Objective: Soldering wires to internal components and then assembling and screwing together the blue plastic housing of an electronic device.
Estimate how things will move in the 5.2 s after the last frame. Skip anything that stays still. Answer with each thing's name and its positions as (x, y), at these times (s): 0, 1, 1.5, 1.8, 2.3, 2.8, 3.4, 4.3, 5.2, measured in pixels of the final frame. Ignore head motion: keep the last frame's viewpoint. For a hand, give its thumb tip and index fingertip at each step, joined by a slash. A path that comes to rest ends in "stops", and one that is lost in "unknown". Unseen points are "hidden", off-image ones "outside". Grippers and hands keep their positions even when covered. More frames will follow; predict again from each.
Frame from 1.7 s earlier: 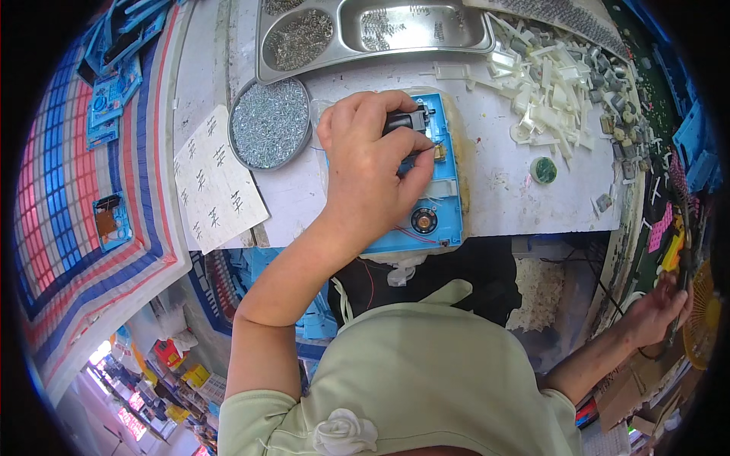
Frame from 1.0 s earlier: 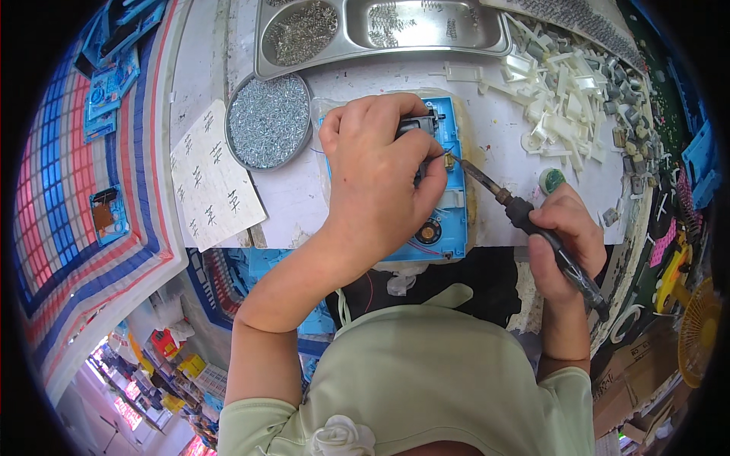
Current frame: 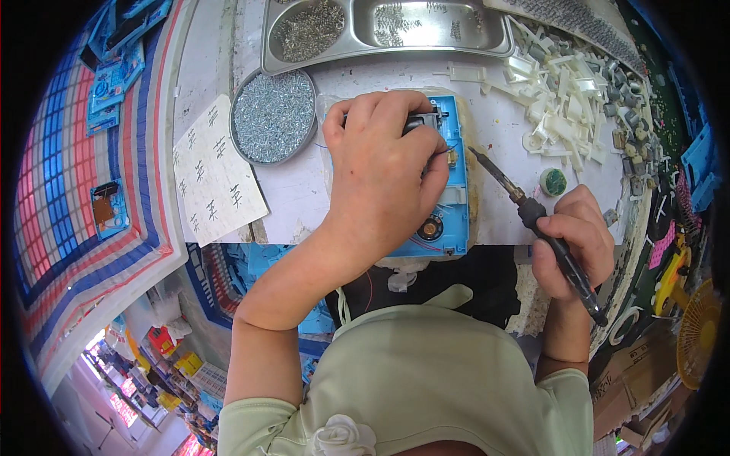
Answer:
black-handled soldering iron: (543, 226) (535, 236) (530, 237) (527, 237) (536, 239) (544, 242) (555, 243) (526, 160) (453, 104)
thin red wire: hidden hidden hidden hidden hidden hidden (360, 141) (389, 156) (395, 135)
left hand: (433, 158)/(434, 151) (431, 172)/(438, 168) (429, 172)/(436, 171) (428, 172)/(435, 171) (427, 172)/(433, 171) (426, 172)/(430, 171) (374, 171)/(358, 115) (388, 161)/(384, 155) (383, 143)/(385, 135)
right hand: (534, 236)/(544, 218) (526, 246)/(535, 226) (522, 246)/(530, 228) (519, 242)/(527, 227) (529, 246)/(537, 232) (537, 249)/(545, 235) (546, 250)/(558, 234) (499, 194)/(512, 139) (426, 140)/(416, 75)

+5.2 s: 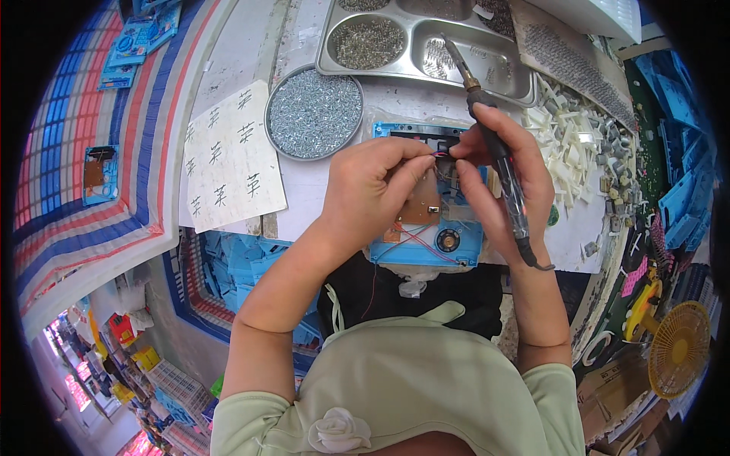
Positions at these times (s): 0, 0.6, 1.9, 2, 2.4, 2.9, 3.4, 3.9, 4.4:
black-handled soldering iron: (494, 139) (472, 136) (506, 231) (505, 231) (511, 237) (520, 233) (510, 222) stops
right hand: (463, 164)/(473, 110) (443, 163)/(447, 107) (491, 239)/(499, 218) (490, 238)/(497, 219) (494, 244)/(501, 227) (507, 241)/(516, 223) (498, 231)/(501, 209) (497, 228)/(499, 206) (498, 235)/(506, 210)

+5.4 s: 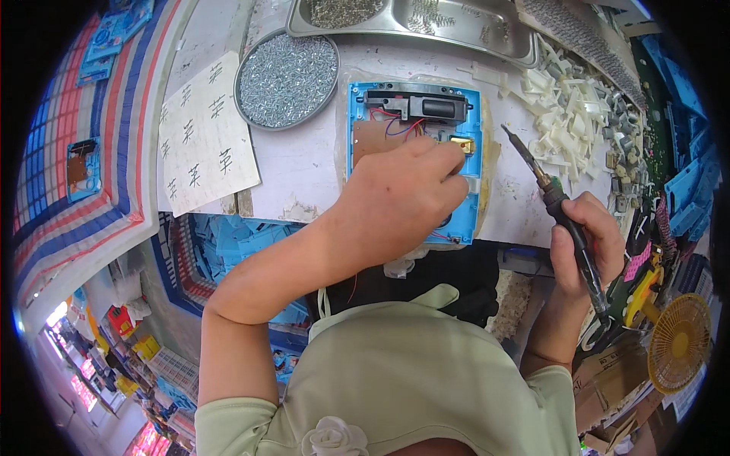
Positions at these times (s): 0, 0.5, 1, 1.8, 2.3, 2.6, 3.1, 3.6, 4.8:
black-handled soldering iron: (563, 215) (499, 145) (535, 251) (516, 250) (542, 259) (546, 258) (531, 251) (516, 249) (676, 284)
left hand: (442, 195)/(454, 181) (440, 175)/(440, 164) (431, 199)/(437, 189) (431, 199)/(436, 192) (425, 201)/(433, 192) (422, 205)/(437, 196) (424, 201)/(437, 193) (422, 202)/(435, 194) (413, 201)/(421, 192)
right hand: (553, 223)/(575, 196) (466, 172)/(483, 121) (539, 263)/(540, 245) (507, 259)/(513, 244) (541, 272)/(547, 253) (544, 272)/(548, 252) (525, 270)/(532, 248) (508, 258)/(515, 243) (679, 279)/(675, 276)

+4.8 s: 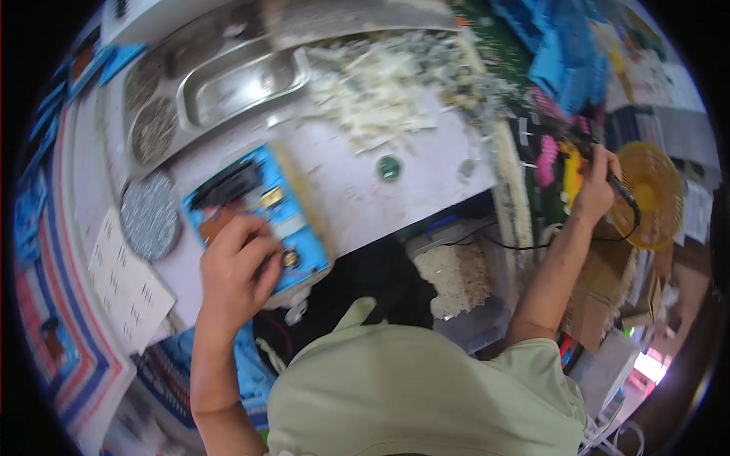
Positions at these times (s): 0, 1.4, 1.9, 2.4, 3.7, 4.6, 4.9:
black-handled soldering iron: (594, 156) (566, 140) stops
blue plastic housing cover: hidden hidden hidden hidden (120, 171) (196, 208) (256, 219)
left hand: (276, 256)/(274, 247) (274, 228)/(273, 208) (269, 215)/(264, 206) (258, 208)/(246, 201) (123, 222)/(110, 182) (186, 239)/(187, 210) (249, 243)/(185, 199)
right hand: (597, 148)/(592, 148) (296, 189)/(311, 181) (296, 189)/(304, 185) (356, 71)/(369, 71) (239, 60)/outside (294, 214)/(295, 146) (326, 225)/(322, 173)

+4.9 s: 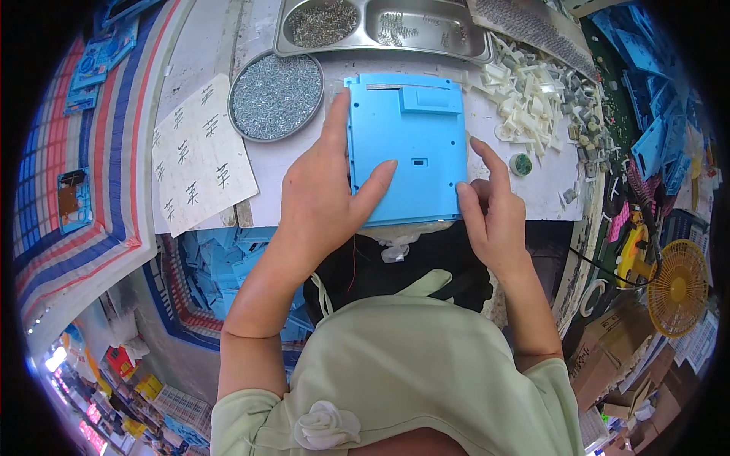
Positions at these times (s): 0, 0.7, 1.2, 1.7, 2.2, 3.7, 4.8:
left hand: (389, 166)/(338, 95) (364, 180)/(334, 134) (273, 116)/(265, 109) (262, 99)/(252, 106) (321, 133)/(315, 137) (342, 127)/(340, 121) (377, 128)/(376, 108)
right hand: (462, 184)/(477, 139) (448, 194)/(441, 152) (443, 171)/(444, 155) (297, 73)/(296, 66) (457, 90)/(459, 83) (457, 91)/(454, 80) (435, 93)/(436, 88)

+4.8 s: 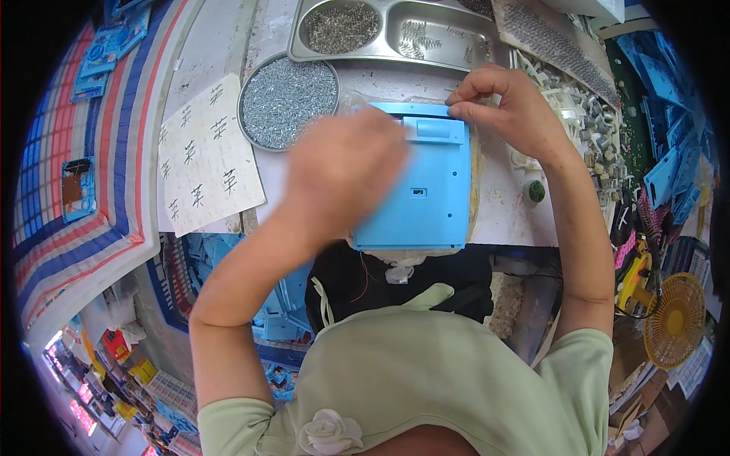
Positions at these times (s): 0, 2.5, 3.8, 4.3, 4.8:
grey electric screwdriver: hidden hidden (658, 259) (631, 267) (620, 281)
left hand: (392, 147)/(393, 126) (279, 92)/(264, 101) (451, 220)/(454, 209) (447, 231)/(450, 222) (451, 237)/(444, 229)

